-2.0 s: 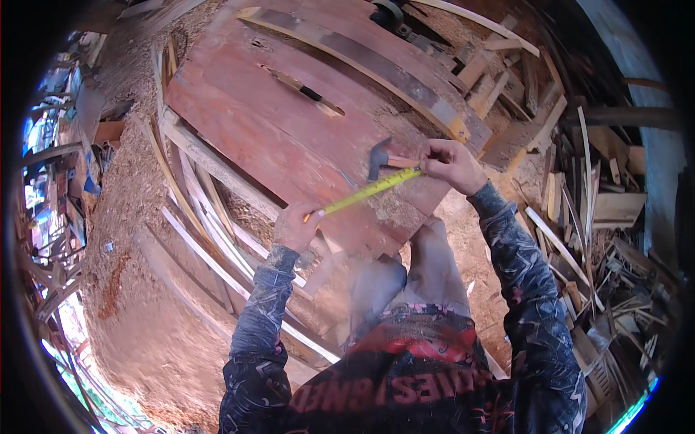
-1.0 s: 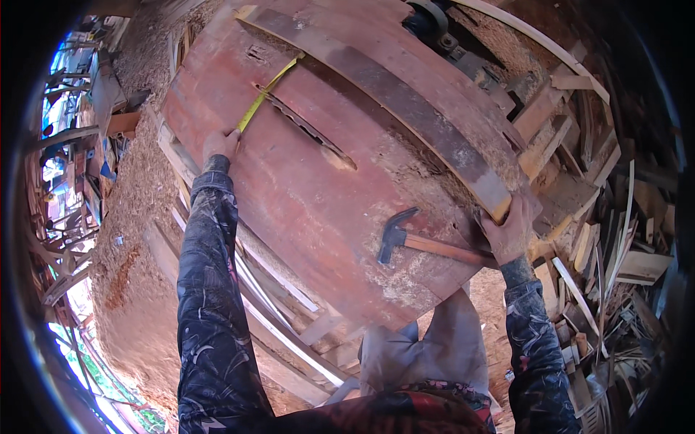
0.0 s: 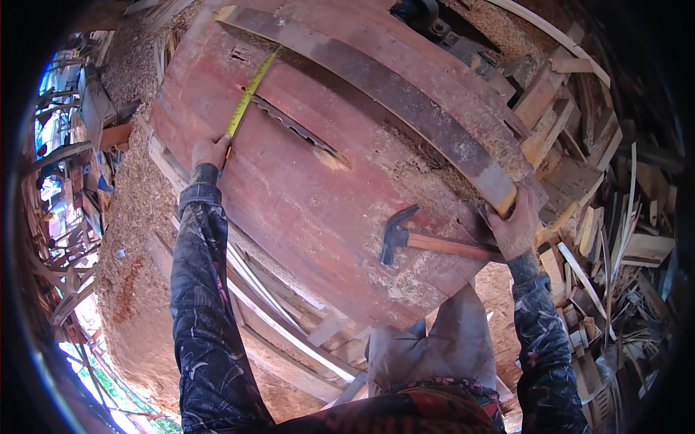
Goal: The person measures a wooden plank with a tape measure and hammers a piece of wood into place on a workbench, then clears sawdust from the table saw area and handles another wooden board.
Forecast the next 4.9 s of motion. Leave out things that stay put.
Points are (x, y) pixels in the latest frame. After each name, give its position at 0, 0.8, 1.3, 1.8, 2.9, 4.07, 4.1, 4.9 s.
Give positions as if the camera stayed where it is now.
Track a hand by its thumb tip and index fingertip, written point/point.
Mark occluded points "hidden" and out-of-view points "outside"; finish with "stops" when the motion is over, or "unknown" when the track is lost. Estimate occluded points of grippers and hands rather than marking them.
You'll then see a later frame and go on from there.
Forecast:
yellow tape measure: (223, 150) (295, 207) (293, 204) (291, 202) hidden (292, 201) (295, 200) hidden
left hand: (227, 136)/(223, 135) (301, 194)/(296, 194) stops

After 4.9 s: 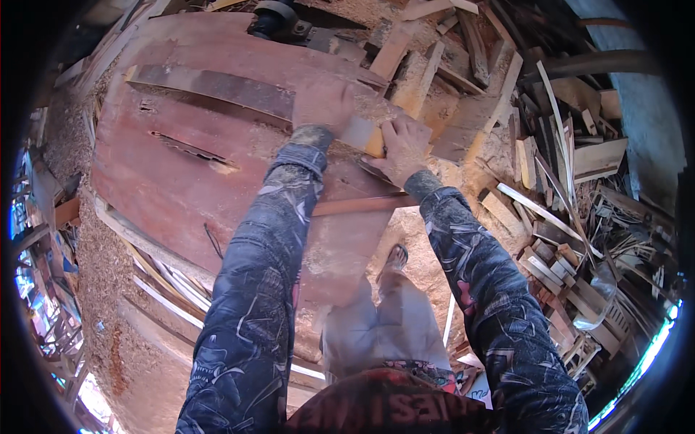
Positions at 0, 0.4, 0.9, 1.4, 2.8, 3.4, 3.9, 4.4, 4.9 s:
yellow tape measure: hidden hidden (233, 268) (233, 268) (233, 268) (249, 255) (466, 102) (459, 73) (466, 74)
claw hammer with wooden handle: (345, 205) (337, 208) (435, 192) (452, 147) (470, 322) (539, 181) (488, 73) stops
left hand: (351, 90)/(342, 92) (347, 90)/(338, 93) (342, 93)/(334, 95) (337, 97)/(332, 98) (353, 226)/(346, 204) (256, 264)/(232, 240) (476, 111)/(457, 98) (466, 80)/(450, 78) (465, 86)/(455, 72)
right hand: (370, 159)/(386, 126) (366, 217)/(363, 190) (446, 238)/(454, 228) (446, 195)/(454, 185) (463, 340)/(467, 345) (532, 215)/(535, 213) (506, 87)/(506, 81) (520, 198)/(520, 194) (490, 252)/(492, 259)

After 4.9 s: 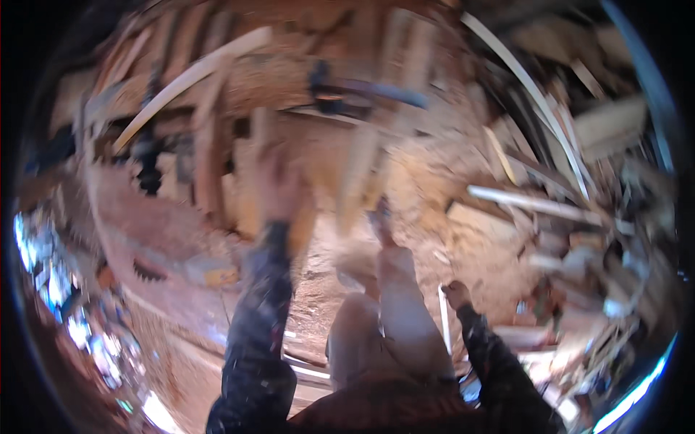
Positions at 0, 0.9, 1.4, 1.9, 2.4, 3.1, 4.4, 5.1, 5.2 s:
small thin wood scrap: hidden (449, 173) (449, 173) (449, 173) (444, 175) (406, 155) hidden hidden hidden
left hand: (292, 159)/(277, 144) (201, 231)/(183, 218) (184, 235)/(174, 219) (188, 244)/(180, 233) (199, 244)/(192, 233) (225, 234)/(215, 219) (165, 205)/(152, 197) (142, 196)/(135, 200) (142, 199)/(136, 201)
right hand: (441, 286)/(446, 293) (449, 252)/(451, 253) (440, 231)/(451, 229) (448, 182)/(449, 172) (440, 179)/(442, 177) (423, 153)/(422, 150) (482, 176)/(482, 171) (112, 126)/(114, 123) (121, 122)/(125, 117)

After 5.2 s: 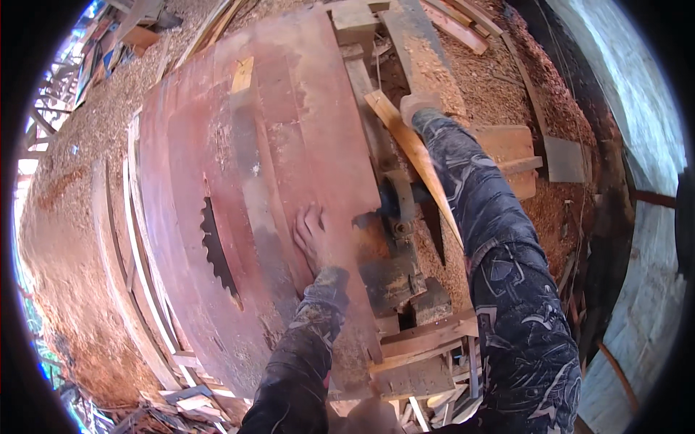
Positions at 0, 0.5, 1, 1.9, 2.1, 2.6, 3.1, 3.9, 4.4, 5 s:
long pale wooden strip: (421, 163) (468, 205) (484, 232) (478, 223) (479, 224) (474, 218) (479, 225) (487, 234) (498, 270) (498, 270)
left hand: (332, 221)/(324, 209) (336, 221)/(326, 205) (330, 224)/(322, 207) (333, 224)/(323, 207) (334, 223)/(322, 207) (337, 224)/(322, 207) (334, 223)/(321, 206) (333, 226)/(322, 208) (324, 188)/(314, 183) (354, 424)/(355, 418)
right hand: (410, 108)/(411, 106) (414, 115)/(419, 113) (402, 113)/(406, 111) (397, 109)/(399, 106) (396, 109)/(398, 104) (392, 103)/(394, 102) (394, 108)/(395, 103) (400, 106)/(404, 103) (580, 322)/(595, 308) outside

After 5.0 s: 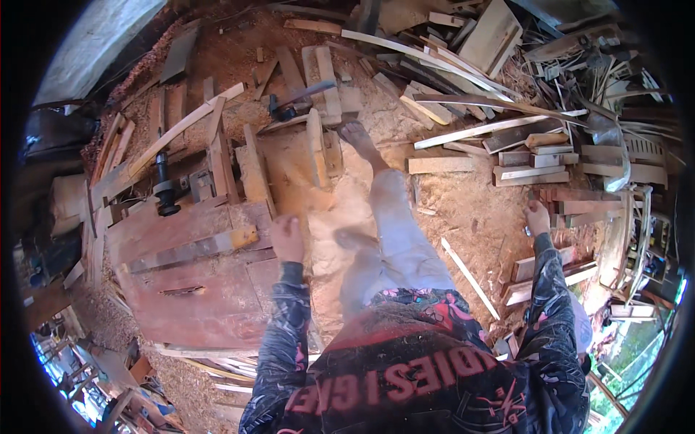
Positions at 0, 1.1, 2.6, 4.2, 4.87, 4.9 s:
left hand: (295, 220)/(294, 218) outside (284, 425)/(286, 423) (112, 341)/(114, 342) (95, 277)/(97, 275) (96, 277)/(97, 274)
right hand: (525, 207)/(529, 202) (406, 242)/(404, 234) (215, 386)/(213, 379) (120, 319)/(123, 319) (122, 301)/(123, 304) (120, 295)/(121, 297)

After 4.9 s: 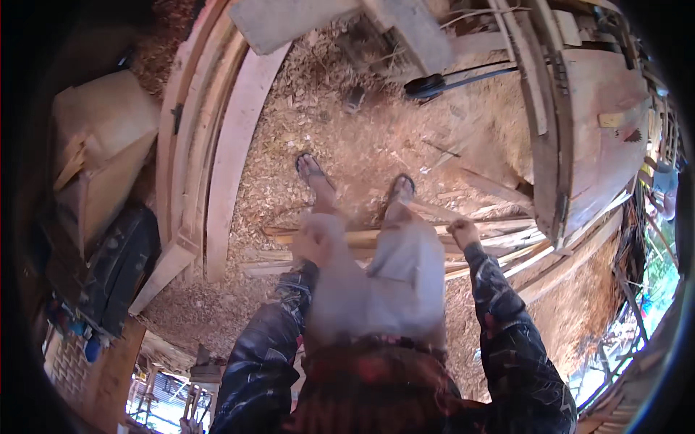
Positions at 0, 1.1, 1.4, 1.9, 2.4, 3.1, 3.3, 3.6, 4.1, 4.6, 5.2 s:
small thin wood scrap: (439, 213) (385, 98) (382, 98) (382, 98) (386, 98) (404, 152) hidden hidden hidden hidden hidden
left hand: (322, 238)/(315, 232) (376, 109)/(371, 101) (375, 105)/(372, 101) (376, 105)/(374, 100) (377, 106)/(375, 103) (301, 197)/(298, 197) (306, 205)/(305, 208) (330, 101)/(323, 99) (353, 83)/(347, 79) (300, 162)/(297, 165) (276, 190)/(270, 188)
right hand: (447, 227)/(450, 231) (391, 92)/(393, 95) (389, 92)/(392, 96) (387, 92)/(392, 95) (392, 92)/(394, 98) (404, 156)/(403, 161) (375, 159)/(376, 160) (350, 101)/(360, 95) (352, 100)/(354, 100) (342, 136)/(345, 131) (389, 334)/(387, 334)

